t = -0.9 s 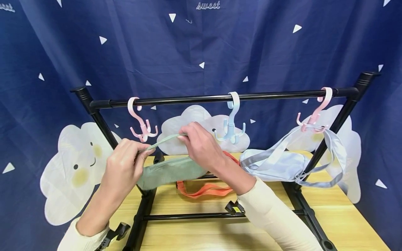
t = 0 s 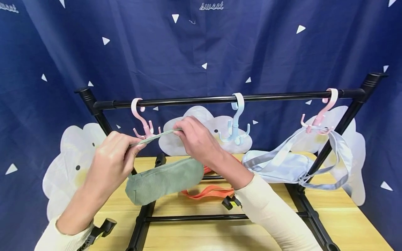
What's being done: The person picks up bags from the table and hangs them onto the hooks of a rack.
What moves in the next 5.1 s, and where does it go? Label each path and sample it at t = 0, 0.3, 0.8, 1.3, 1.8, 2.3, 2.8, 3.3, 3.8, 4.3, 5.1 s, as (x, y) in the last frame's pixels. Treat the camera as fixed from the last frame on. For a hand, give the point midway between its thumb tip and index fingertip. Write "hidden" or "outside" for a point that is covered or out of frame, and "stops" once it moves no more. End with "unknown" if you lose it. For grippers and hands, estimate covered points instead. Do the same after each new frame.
green corduroy shoulder bag: (165, 181) (168, 190) (162, 176) (162, 182) (160, 179) (159, 180) (159, 186) (157, 188) (157, 191) (156, 194) (155, 196)
left hand: (139, 144) (136, 142) (131, 137) (129, 136) (127, 138) (127, 141) (125, 144) (122, 147) (119, 150) (117, 154) (110, 160)
right hand: (172, 130) (170, 128) (167, 122) (163, 119) (161, 120) (161, 123) (160, 129) (158, 136) (160, 144) (159, 152) (161, 162)

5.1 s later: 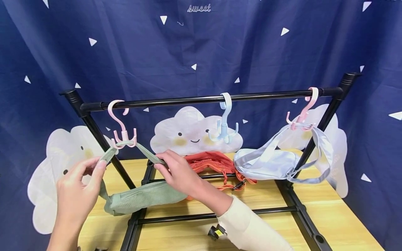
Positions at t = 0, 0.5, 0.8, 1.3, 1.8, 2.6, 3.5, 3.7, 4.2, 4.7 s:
left hand: (99, 162) (101, 168) (102, 170) (105, 171) (106, 174) (107, 182) (105, 188) (108, 187) (135, 190) (162, 195)
right hand: (152, 163) (163, 165) (165, 167) (172, 168) (178, 169) (193, 180) (211, 186) (213, 187) (217, 189) (218, 189)

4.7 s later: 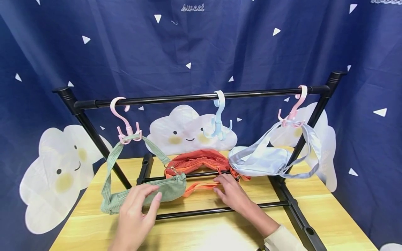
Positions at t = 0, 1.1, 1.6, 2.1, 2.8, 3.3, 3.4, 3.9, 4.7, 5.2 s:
left hand: (158, 191) (198, 194) (204, 192) (207, 189) (205, 186) (200, 187) (200, 187) (200, 186) (204, 182) (204, 178)

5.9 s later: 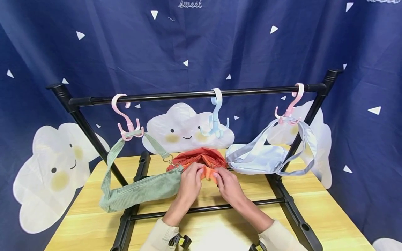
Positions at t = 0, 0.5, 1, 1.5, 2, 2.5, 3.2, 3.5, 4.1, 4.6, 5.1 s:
orange-red shoulder bag: (200, 157) (201, 156) (202, 157) (205, 157) (208, 160) (207, 161) (208, 164) (210, 179) (216, 174) (219, 175) (220, 172)
left hand: (203, 168) (204, 165) (203, 162) (200, 158) (199, 156) (198, 152) (198, 144) (199, 139) (198, 132) (199, 127) (199, 121)
right hand: (212, 175) (213, 172) (214, 168) (215, 166) (216, 162) (216, 159) (218, 152) (219, 147) (223, 140) (226, 134) (229, 127)

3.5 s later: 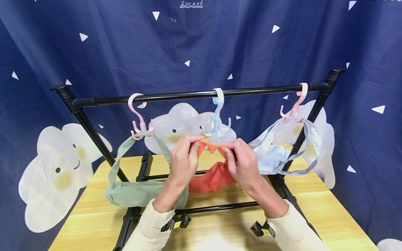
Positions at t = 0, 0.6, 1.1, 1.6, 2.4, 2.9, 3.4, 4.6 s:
orange-red shoulder bag: (212, 179) (218, 174) (221, 175) (222, 172) stops
left hand: (201, 139) (200, 132) (201, 128) (201, 122) (200, 115) (201, 116) (202, 120) (201, 125)
right hand: (221, 148) (225, 140) (228, 134) (231, 127) (229, 122) (229, 125) (229, 128) (227, 133)

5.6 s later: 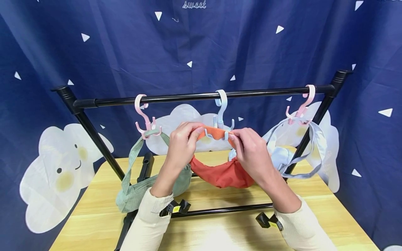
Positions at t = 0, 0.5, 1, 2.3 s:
orange-red shoulder bag: (223, 176) (222, 177) (223, 181) (221, 187)
left hand: (202, 127) (202, 129) (200, 131) (191, 139)

